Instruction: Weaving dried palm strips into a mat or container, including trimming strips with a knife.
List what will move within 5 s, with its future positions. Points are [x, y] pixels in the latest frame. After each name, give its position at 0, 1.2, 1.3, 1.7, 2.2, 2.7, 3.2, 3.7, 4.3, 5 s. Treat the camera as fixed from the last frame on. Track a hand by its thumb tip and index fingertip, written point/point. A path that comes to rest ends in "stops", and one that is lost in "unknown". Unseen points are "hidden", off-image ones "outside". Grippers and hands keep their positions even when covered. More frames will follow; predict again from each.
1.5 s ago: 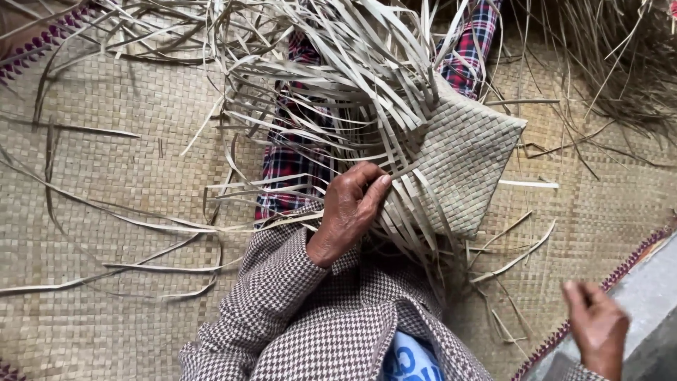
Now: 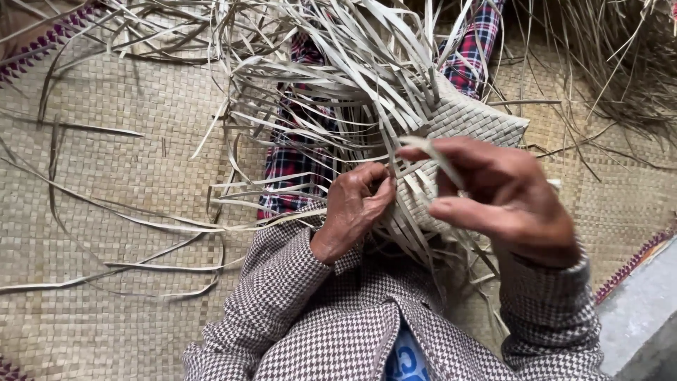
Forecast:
partly woven palm basket: [450, 143] [449, 150] [448, 153] [448, 150] [456, 137] [461, 132] [484, 135] [451, 143] [444, 142] [432, 134]
left hand: [388, 179]/[390, 188] [393, 171]/[397, 180] [397, 170]/[396, 183] [396, 175]/[401, 181] [405, 182]/[398, 186] [408, 184]/[399, 186] [433, 182]/[420, 200] [402, 171]/[402, 180] [394, 170]/[394, 176] [398, 175]/[392, 174]
right hand: [433, 211]/[411, 154] [469, 207]/[461, 204] [471, 184]/[466, 193] [405, 198]/[420, 201] [395, 168]/[396, 182] [408, 161]/[421, 167] [411, 158]/[414, 158] [418, 205]/[414, 200] [410, 193]/[422, 201] [431, 204]/[421, 178]

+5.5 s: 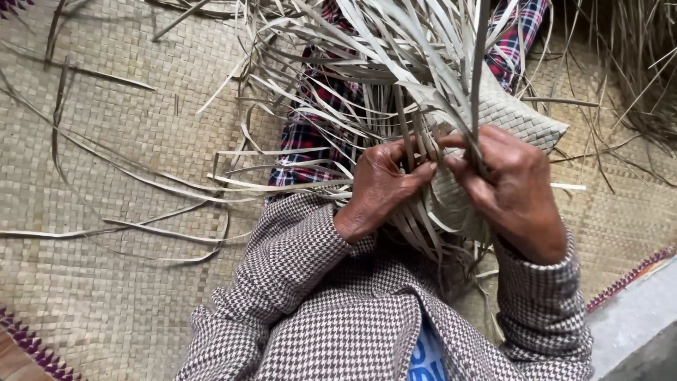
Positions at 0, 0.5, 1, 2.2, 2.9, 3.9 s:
partly woven palm basket: [492, 122] [495, 124] [481, 144] [495, 145] [499, 141] [503, 133]
left hand: [438, 167]/[438, 151] [436, 163]/[434, 160] [435, 164]/[433, 157] outside/[338, 26] [325, 40]/[340, 50] [459, 153]/[455, 129]
right hand: [446, 155]/[443, 146] [437, 188]/[431, 170] [576, 228]/[614, 178] [463, 239]/[473, 234] [528, 314]/[532, 256] [469, 183]/[471, 177]

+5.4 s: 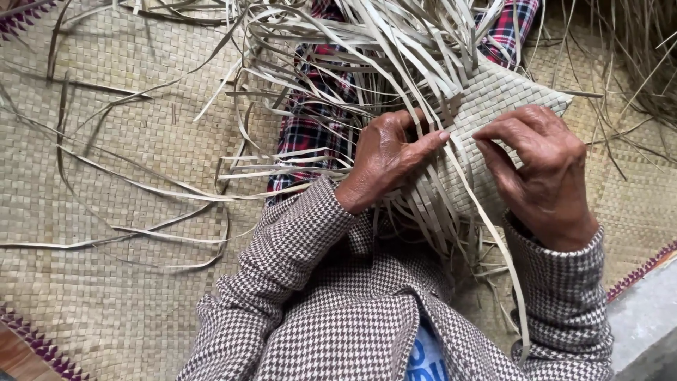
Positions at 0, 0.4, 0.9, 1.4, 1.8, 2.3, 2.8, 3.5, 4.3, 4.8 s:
partly woven palm basket: [487, 116] [488, 104] [491, 101] [490, 103] [477, 118] [475, 123] [487, 136] [484, 136] [478, 131] [473, 132]
left hand: [444, 137]/[442, 123] [448, 144]/[438, 119] [447, 151]/[444, 129] [453, 149]/[420, 148] [447, 143]/[386, 85] [458, 146]/[465, 113] [457, 150]/[467, 136] [454, 155]/[455, 144] [81, 166]/[83, 172] [320, 117]/[300, 135]
right hand: [478, 139]/[480, 137] [449, 134]/[454, 135] [442, 143]/[441, 137] [452, 145]/[457, 140] [478, 97]/[485, 92] [469, 112]/[476, 111] [551, 136]/[551, 136] outside [482, 128]/[517, 78] [476, 137]/[511, 88]

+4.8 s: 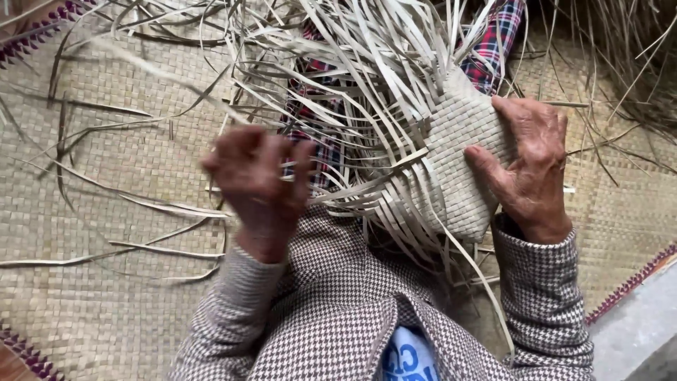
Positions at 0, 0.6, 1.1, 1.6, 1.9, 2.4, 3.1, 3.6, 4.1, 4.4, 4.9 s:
partly woven palm basket: [457, 143] [455, 147] [451, 147] [451, 146] [463, 144] [457, 150] [452, 145] [456, 146] [466, 127] [467, 125] [460, 140]
left hand: [307, 133]/[290, 151] [361, 156]/[373, 159] [399, 164]/[387, 172] [413, 162]/[402, 182] [440, 160]/[425, 181] [418, 166]/[407, 183] [400, 178]/[395, 190] [401, 178]/[393, 191] [404, 181]/[401, 192] [404, 171]/[415, 177] [396, 176]/[402, 180]
right hand: [460, 148]/[492, 100] [459, 152]/[487, 104] [470, 141]/[525, 90] [463, 145]/[511, 93] [484, 135]/[523, 104] [475, 132]/[511, 107] [473, 131]/[509, 107] [489, 125]/[512, 104] [399, 173]/[399, 165] [386, 158]/[388, 158] [423, 205]/[414, 199]

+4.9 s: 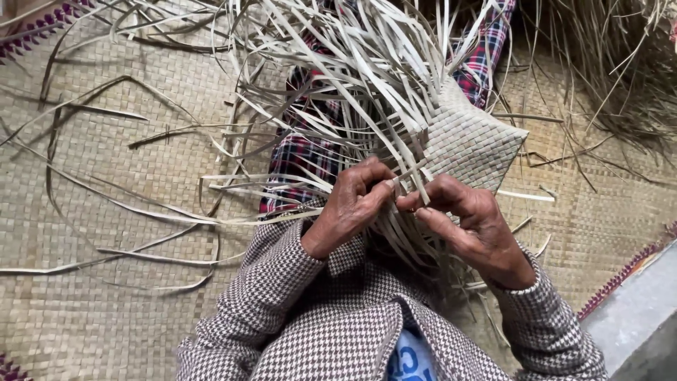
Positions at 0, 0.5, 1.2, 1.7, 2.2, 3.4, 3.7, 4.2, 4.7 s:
left hand: [390, 183]/[396, 187] [388, 174]/[384, 188] [395, 178]/[393, 190] [395, 172]/[396, 186] stops
right hand: [418, 212]/[409, 206] [507, 267]/[505, 256] [430, 224]/[431, 225] [403, 203]/[411, 204] [404, 209]/[413, 208] [405, 211]/[417, 219] [395, 202]/[397, 210] [412, 197]/[419, 206] [401, 193]/[404, 203]

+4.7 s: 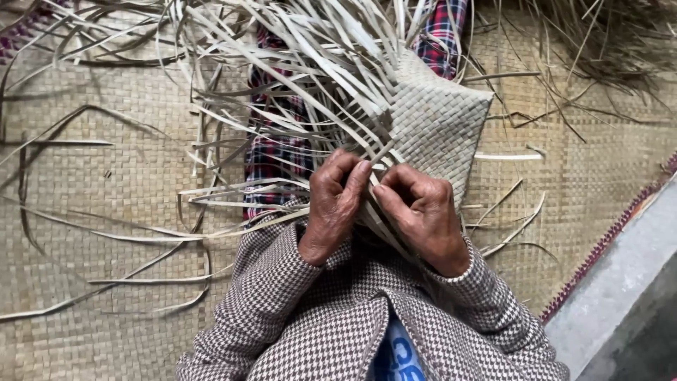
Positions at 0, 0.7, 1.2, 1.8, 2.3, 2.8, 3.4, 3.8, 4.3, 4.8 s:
partly woven palm basket: [423, 127] [424, 138] [388, 142] [427, 138] [431, 141] [433, 146] [446, 120] [443, 121] [437, 139] [439, 137]
knife with green handle: hidden [514, 148] [514, 148] [480, 157] [596, 156] hidden [432, 189] [434, 187] [432, 244] [458, 226]
left hand: [369, 161]/[370, 174] [370, 159]/[368, 176] [381, 162]/[381, 183] [369, 159]/[365, 150] [375, 174]/[380, 164] [387, 185]/[387, 169] [390, 178]/[392, 174] [390, 178]/[390, 173] [388, 172]/[389, 171] [365, 180]/[382, 170]
right hand: [374, 187]/[378, 196] [612, 242]/[608, 236] outside [461, 146]/[471, 139] [551, 161]/[537, 164] [602, 216]/[617, 202] [400, 178]/[410, 174] [393, 169]/[409, 171] [417, 224]/[431, 228] [426, 247]/[440, 244]

